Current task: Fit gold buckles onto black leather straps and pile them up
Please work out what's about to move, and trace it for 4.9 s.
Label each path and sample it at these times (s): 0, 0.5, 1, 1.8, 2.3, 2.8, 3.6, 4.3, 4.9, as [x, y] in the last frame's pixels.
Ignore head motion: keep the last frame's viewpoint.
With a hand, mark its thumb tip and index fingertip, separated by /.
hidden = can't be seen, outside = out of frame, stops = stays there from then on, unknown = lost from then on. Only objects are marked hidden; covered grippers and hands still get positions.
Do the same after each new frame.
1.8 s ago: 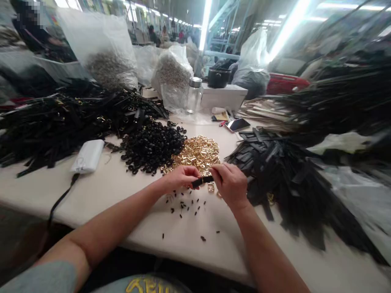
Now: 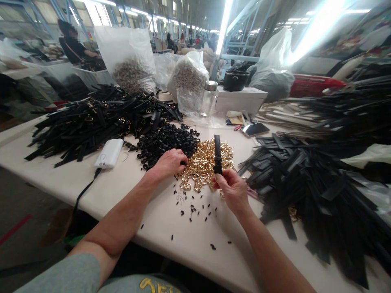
black leather strap with gold buckle: [218, 156] [214, 158] [215, 157] [209, 159] [210, 167] [208, 163] [206, 162] [208, 165] [208, 170]
small black keeper loop: [183, 163] [191, 154] [207, 167] [210, 172] [211, 178] [210, 176] [210, 174] [212, 175] [210, 180]
left hand: [183, 166]/[187, 166] [194, 157]/[189, 156] [207, 166]/[201, 168] [209, 172]/[204, 172] [210, 177]/[209, 175] [208, 177]/[210, 173] [208, 172]/[207, 171] [211, 177]/[211, 173] [212, 179]/[211, 178]
right hand: [216, 174]/[218, 176] [213, 175]/[214, 178] [213, 174]/[213, 177] [213, 177]/[215, 182] [211, 183]/[215, 189] [212, 181]/[215, 186] [210, 178]/[213, 185] [213, 179]/[216, 186] [212, 184]/[215, 191]

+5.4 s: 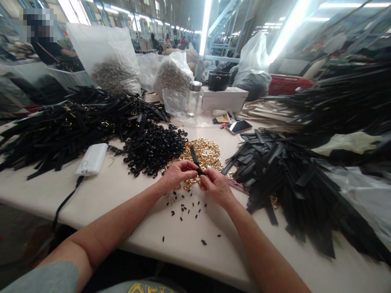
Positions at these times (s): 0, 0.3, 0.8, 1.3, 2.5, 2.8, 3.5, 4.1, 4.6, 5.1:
black leather strap with gold buckle: [196, 161] [196, 161] [198, 157] [192, 160] [185, 154] [126, 100] hidden hidden hidden hidden
black leather strap: hidden hidden hidden hidden hidden hidden [225, 170] [202, 164] [197, 170] [196, 174]
left hand: [197, 174]/[197, 170] [200, 178]/[199, 175] [197, 172]/[197, 171] [198, 169]/[196, 169] [182, 149]/[180, 154] [121, 88]/[123, 98] [183, 169]/[188, 158] [185, 169]/[188, 160] [187, 167]/[187, 163] [187, 168]/[189, 160]

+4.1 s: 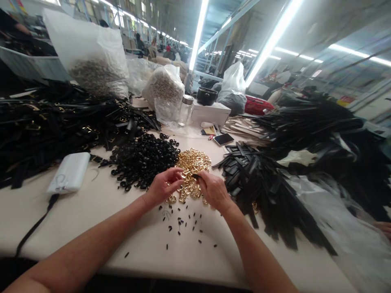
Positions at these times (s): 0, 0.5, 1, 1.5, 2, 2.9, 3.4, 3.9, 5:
black leather strap: [197, 177] [194, 184] [193, 187] [193, 187] [193, 191] [190, 187] [187, 188] [191, 185] [194, 185]
small black keeper loop: hidden hidden hidden hidden hidden hidden hidden [129, 180] [185, 179]
left hand: [183, 183]/[185, 173] [185, 181]/[183, 176] [185, 182]/[184, 172] [184, 181]/[184, 170] [188, 188]/[190, 186] [184, 181]/[182, 181] [167, 175]/[164, 175] [129, 182]/[132, 183] [186, 177]/[182, 177]
right hand: [200, 179]/[196, 179] [190, 186]/[191, 183] [187, 189]/[189, 185] [189, 188]/[190, 188] [189, 187]/[190, 191] [188, 189]/[190, 186] [190, 190]/[192, 192] [193, 186]/[195, 190] [194, 185]/[196, 190]

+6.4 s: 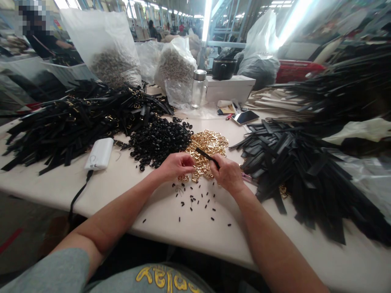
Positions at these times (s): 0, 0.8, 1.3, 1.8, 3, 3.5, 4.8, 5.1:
black leather strap: [207, 156] [207, 155] [205, 157] [199, 164] [199, 161] [197, 160] [198, 162] [194, 157]
gold buckle: hidden [196, 168] [191, 150] [188, 157] [189, 154] [187, 154] [191, 155] [190, 154]
left hand: [197, 171]/[194, 168] [199, 171]/[195, 170] [190, 152]/[190, 148] [187, 150]/[186, 147] [189, 150]/[185, 146] [189, 149]/[186, 147] [193, 154]/[187, 143] [192, 153]/[181, 138]
right hand: [212, 162]/[211, 165] [211, 159]/[211, 166] [208, 161]/[211, 168] [201, 167]/[204, 174] [200, 165]/[203, 173] [200, 164]/[202, 172] [201, 165]/[200, 171] [201, 165]/[200, 169]

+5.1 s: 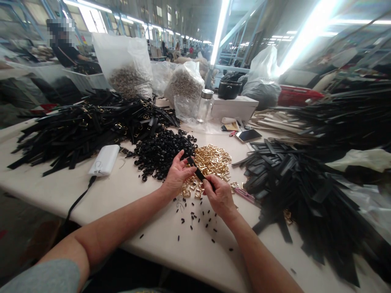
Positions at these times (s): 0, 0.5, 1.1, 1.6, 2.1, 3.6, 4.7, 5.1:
black leather strap: [198, 172] [198, 172] [196, 172] [196, 172] [200, 175] [204, 180] [212, 154] [209, 157]
gold buckle: [194, 168] [195, 169] [196, 172] [200, 178] [202, 178] [200, 182] hidden hidden
left hand: [196, 168]/[186, 152] [196, 168]/[193, 166] [198, 172]/[196, 168] [203, 180]/[202, 174] [202, 178]/[201, 177] [200, 183]/[198, 184] [187, 163]/[188, 161] [179, 163]/[183, 162]
right hand: [204, 181]/[202, 185] [205, 181]/[203, 185] [204, 182]/[202, 186] [202, 181]/[202, 187] [204, 181]/[207, 189] [214, 175]/[213, 178] [207, 177]/[204, 178] [205, 177]/[205, 180]

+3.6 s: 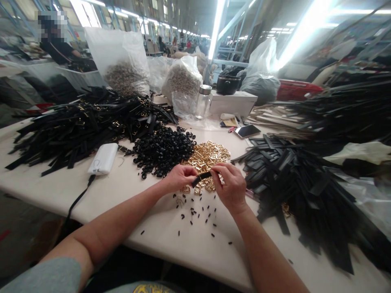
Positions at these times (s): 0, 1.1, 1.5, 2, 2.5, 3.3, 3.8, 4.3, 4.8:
black leather strap: [203, 177] [210, 150] [208, 153] [204, 155] [203, 155] [197, 160] [198, 160] [197, 166] [198, 160]
small black keeper loop: hidden hidden [182, 158] [181, 158] [198, 168] [199, 171] [199, 172] [198, 175] [200, 172]
left hand: [199, 179]/[198, 180] [186, 160]/[187, 158] [178, 160]/[182, 159] [182, 160]/[183, 159] [198, 172]/[196, 166] [199, 174]/[197, 168] [196, 171]/[197, 169] [197, 174]/[196, 172] [199, 173]/[198, 169]
right hand: [213, 171]/[212, 174] [206, 173]/[203, 174] [204, 173]/[204, 176] [202, 174]/[202, 176] [202, 174]/[201, 177] [200, 178]/[202, 183] [201, 177]/[202, 183] [200, 182]/[203, 190] [200, 179]/[201, 184]

